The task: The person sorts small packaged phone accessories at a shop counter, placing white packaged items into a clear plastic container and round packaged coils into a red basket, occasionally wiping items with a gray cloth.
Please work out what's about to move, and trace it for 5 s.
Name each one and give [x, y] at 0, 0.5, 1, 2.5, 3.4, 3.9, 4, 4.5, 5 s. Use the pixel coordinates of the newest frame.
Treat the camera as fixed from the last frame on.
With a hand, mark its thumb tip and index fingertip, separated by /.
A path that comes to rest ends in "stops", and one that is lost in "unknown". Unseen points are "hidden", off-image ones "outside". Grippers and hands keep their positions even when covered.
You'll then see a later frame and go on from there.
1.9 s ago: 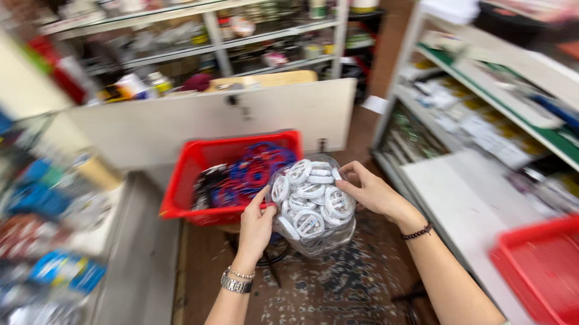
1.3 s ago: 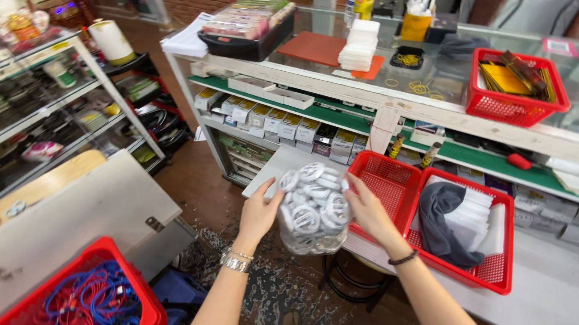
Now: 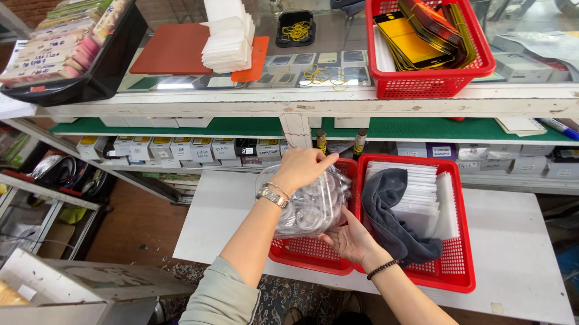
clear plastic container: [303, 202] [259, 203] [258, 212] [221, 208] stops
gray cloth: [393, 217] [393, 217] [393, 217] [374, 221] [345, 244] [327, 237] [328, 241] [341, 222] [297, 228]
packaged white cable coil: hidden hidden hidden [283, 191] [271, 191] [271, 190] [256, 182] [305, 203] [294, 209]
left hand: [337, 158]/[322, 167] [230, 137]/[247, 147] [214, 182]/[232, 173] [289, 202]/[299, 189] [267, 189]/[274, 185] [266, 186]/[272, 181] [252, 180]/[260, 174] [313, 217]/[315, 203] [305, 219]/[308, 203]
right hand: [343, 202]/[317, 223] [339, 186]/[336, 200] [287, 202]/[303, 181] [357, 242]/[371, 231] [335, 229]/[330, 215] [303, 226]/[301, 206] [306, 230]/[305, 209] [336, 180]/[342, 176] [305, 211]/[307, 193]

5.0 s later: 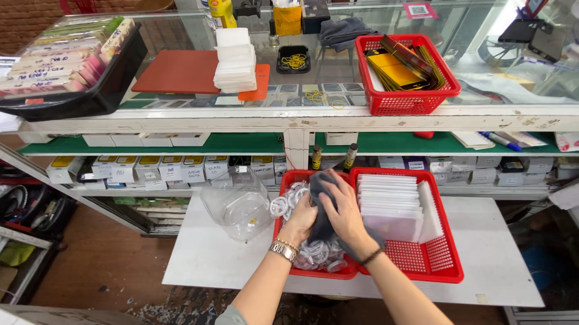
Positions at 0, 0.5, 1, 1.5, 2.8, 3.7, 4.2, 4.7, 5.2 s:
gray cloth: [324, 208] [359, 213] [387, 226] [387, 226] [387, 226] [387, 226] [387, 226] [387, 226] [375, 226]
packaged white cable coil: [312, 199] [336, 199] [350, 182] [284, 184] [254, 207] stops
packaged white cable coil: hidden hidden hidden hidden [312, 195] [316, 183] [330, 193] [312, 192] [325, 202]
left hand: [325, 204]/[325, 191] [344, 219]/[345, 200] [341, 213]/[341, 195] [281, 180]/[281, 170] [309, 194]/[312, 187] [306, 181]/[311, 181] [309, 204]/[302, 194] [315, 191]/[311, 186] [326, 195]/[330, 196]
right hand: [330, 192]/[331, 177] [346, 179]/[347, 173] [351, 181]/[348, 174] [302, 172]/[292, 166] [324, 191]/[331, 181] [329, 175]/[321, 175] [345, 190]/[340, 186] [334, 186]/[324, 188] [374, 233]/[384, 212]

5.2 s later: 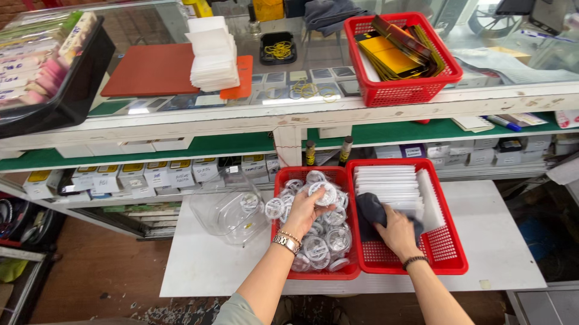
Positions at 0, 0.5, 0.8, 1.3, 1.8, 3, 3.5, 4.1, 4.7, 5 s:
gray cloth: [375, 215] [394, 198] [371, 196] [370, 209] [372, 231] [372, 231] [372, 231] [372, 231] [376, 231] [367, 210]
packaged white cable coil: [322, 193] [355, 190] [352, 190] [351, 203] [270, 184] hidden hidden hidden hidden hidden
packaged white cable coil: hidden hidden hidden hidden hidden [284, 194] [291, 203] [266, 195] [262, 225] [262, 225]
packaged white cable coil: hidden hidden hidden hidden hidden hidden hidden [295, 204] [331, 212] [355, 220]
left hand: [323, 187]/[327, 186] [354, 187]/[360, 184] [356, 192]/[361, 192] [354, 199]/[357, 205] [268, 182]/[272, 177] [274, 196]/[273, 178] [292, 205]/[287, 187] [270, 192]/[265, 181] [333, 211]/[330, 199] [353, 221]/[354, 208]
right hand: [374, 221]/[383, 198] [397, 173]/[397, 172] [372, 179]/[380, 162] [374, 177]/[380, 170] [274, 187]/[269, 172] [296, 192]/[298, 191] [306, 195]/[298, 192] [298, 202]/[303, 198] [365, 232]/[372, 224] [369, 191]/[373, 188]

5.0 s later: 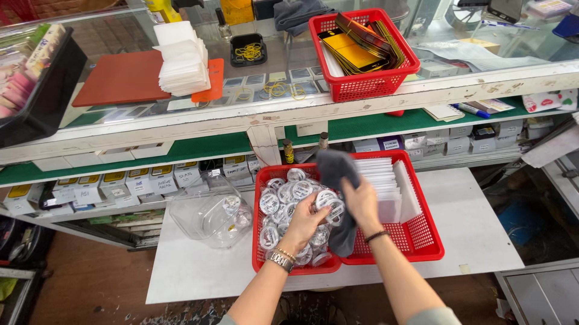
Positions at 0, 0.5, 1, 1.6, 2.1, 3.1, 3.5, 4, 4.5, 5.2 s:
gray cloth: [339, 194] [339, 207] [340, 209] [348, 199] [354, 205] [348, 212] [345, 216] [353, 223] [349, 203] [318, 195]
packaged white cable coil: [329, 205] [319, 191] [320, 195] [298, 193] [231, 202] [241, 206] stops
left hand: [329, 206]/[330, 195] [320, 202]/[316, 180] [318, 197]/[321, 191] [301, 202]/[294, 187] [232, 220]/[231, 207] [251, 220]/[249, 220] [271, 198]/[270, 193] [316, 204]/[309, 197] [317, 190]/[313, 181] [315, 202]/[299, 174]
right hand: [342, 177]/[347, 174] [348, 178]/[343, 176] [338, 191]/[340, 179] [354, 189]/[362, 185] [314, 187]/[316, 179] [237, 185]/[239, 177] [319, 187]/[329, 170] [342, 222]/[354, 210] [345, 193]/[350, 183] [322, 175]/[328, 171]

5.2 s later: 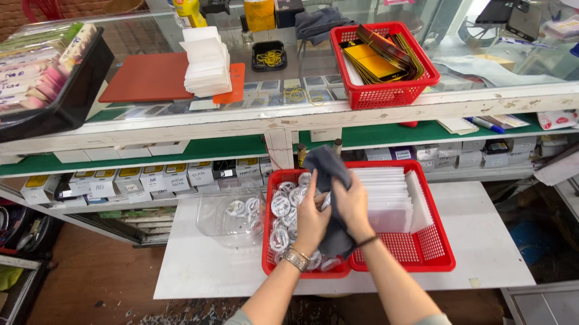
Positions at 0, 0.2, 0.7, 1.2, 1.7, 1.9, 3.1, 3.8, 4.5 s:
clear plastic container: [231, 216] [231, 216] [231, 216] [231, 216] [233, 201] [228, 210] [230, 220] stops
gray cloth: [332, 197] [343, 204] [373, 195] [367, 222] [367, 222] [367, 222] [363, 227] [341, 207] [363, 215]
packaged white cable coil: [322, 200] [320, 191] [312, 187] [236, 196] hidden hidden hidden hidden hidden
packaged white cable coil: hidden hidden hidden hidden hidden hidden [320, 201] [328, 207] [309, 197]
left hand: [330, 203]/[315, 175] [321, 189]/[320, 180] [305, 187]/[308, 180] [227, 189]/[217, 174] [207, 195]/[212, 189] [209, 192]/[210, 186] [324, 203]/[321, 192] [328, 215]/[319, 183] [310, 195]/[310, 188]
right hand: [338, 177]/[343, 173] [348, 175]/[346, 173] [369, 184]/[382, 183] [237, 201]/[240, 186] [215, 209]/[220, 198] [218, 210]/[222, 199] [361, 221]/[361, 220] [340, 187]/[345, 185] [355, 197]/[373, 187]

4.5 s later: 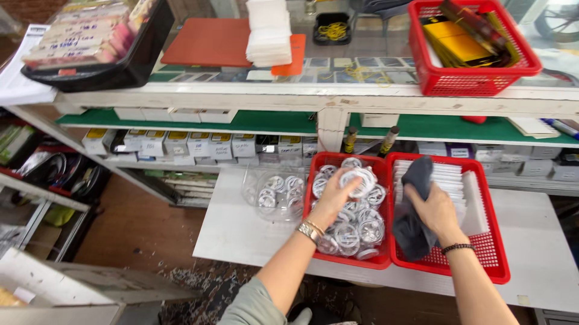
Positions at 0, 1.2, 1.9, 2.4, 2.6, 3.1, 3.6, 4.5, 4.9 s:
gray cloth: [414, 209] [400, 211] [408, 214] [372, 193] [405, 195] [398, 194] [406, 219] [420, 239] [420, 239]
packaged white cable coil: hidden hidden [344, 217] [357, 194] [364, 186] [372, 186] [354, 176] [290, 190] hidden
left hand: [360, 180]/[359, 173] [255, 165]/[258, 162] [341, 227]/[344, 212] [371, 200]/[371, 180] [367, 199]/[366, 178] [372, 185]/[378, 181] [350, 172]/[359, 174] [293, 211]/[298, 204] [301, 184]/[293, 179]
right hand: [406, 189]/[427, 182] [264, 208]/[266, 198] [401, 245]/[424, 225] [375, 187]/[387, 182] [415, 172]/[421, 170] [415, 174]/[388, 175] [411, 195]/[426, 192] [313, 177]/[310, 172] [363, 192]/[366, 191]

